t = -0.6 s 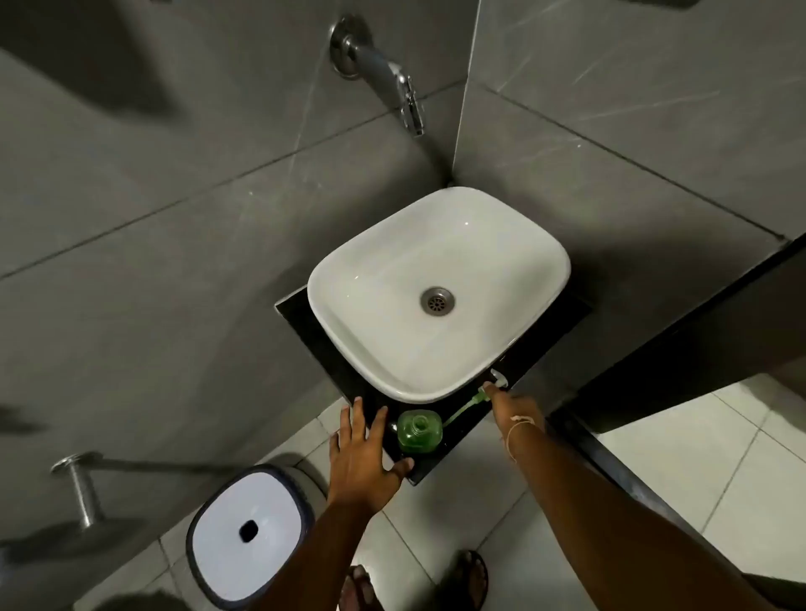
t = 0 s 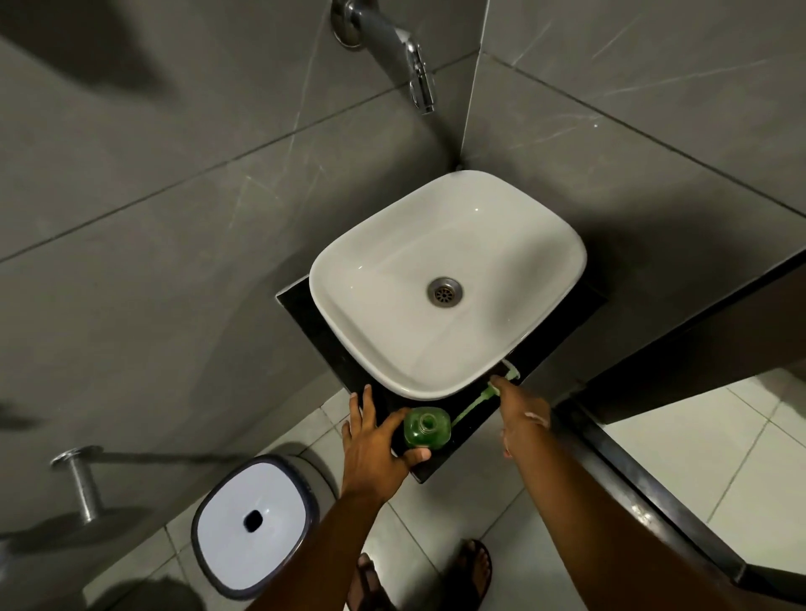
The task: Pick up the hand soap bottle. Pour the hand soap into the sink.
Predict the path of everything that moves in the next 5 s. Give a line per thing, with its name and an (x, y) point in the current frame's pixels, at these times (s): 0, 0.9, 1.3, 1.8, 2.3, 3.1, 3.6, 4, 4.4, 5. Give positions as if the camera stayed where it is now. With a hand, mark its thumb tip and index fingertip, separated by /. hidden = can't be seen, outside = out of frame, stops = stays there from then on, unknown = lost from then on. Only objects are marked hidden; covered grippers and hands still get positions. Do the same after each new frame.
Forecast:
soap pump head with dip tube: (496, 385) (444, 403) (430, 416) stops
right hand: (491, 376)/(498, 401) (436, 416)/(452, 399) (421, 434)/(440, 416) (414, 428)/(437, 425) (414, 428)/(428, 409) (407, 429)/(439, 426) (411, 431)/(432, 408) (407, 429)/(429, 411) stops

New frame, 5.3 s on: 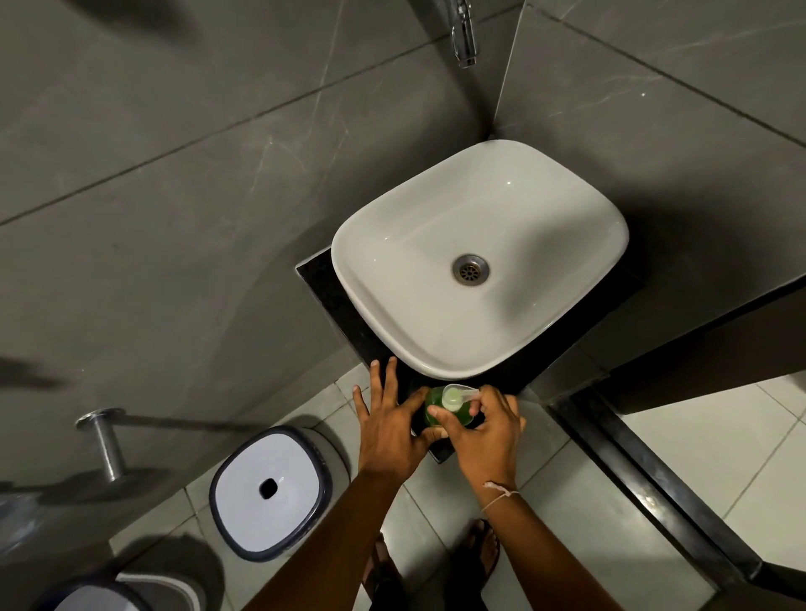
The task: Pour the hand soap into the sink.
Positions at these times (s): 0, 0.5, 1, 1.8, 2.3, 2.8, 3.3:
right hand: (431, 411)/(467, 416) (438, 411)/(453, 401) (439, 410)/(453, 400) (436, 414)/(453, 390) (432, 411)/(463, 412) (434, 409)/(460, 406) (432, 413)/(454, 405)

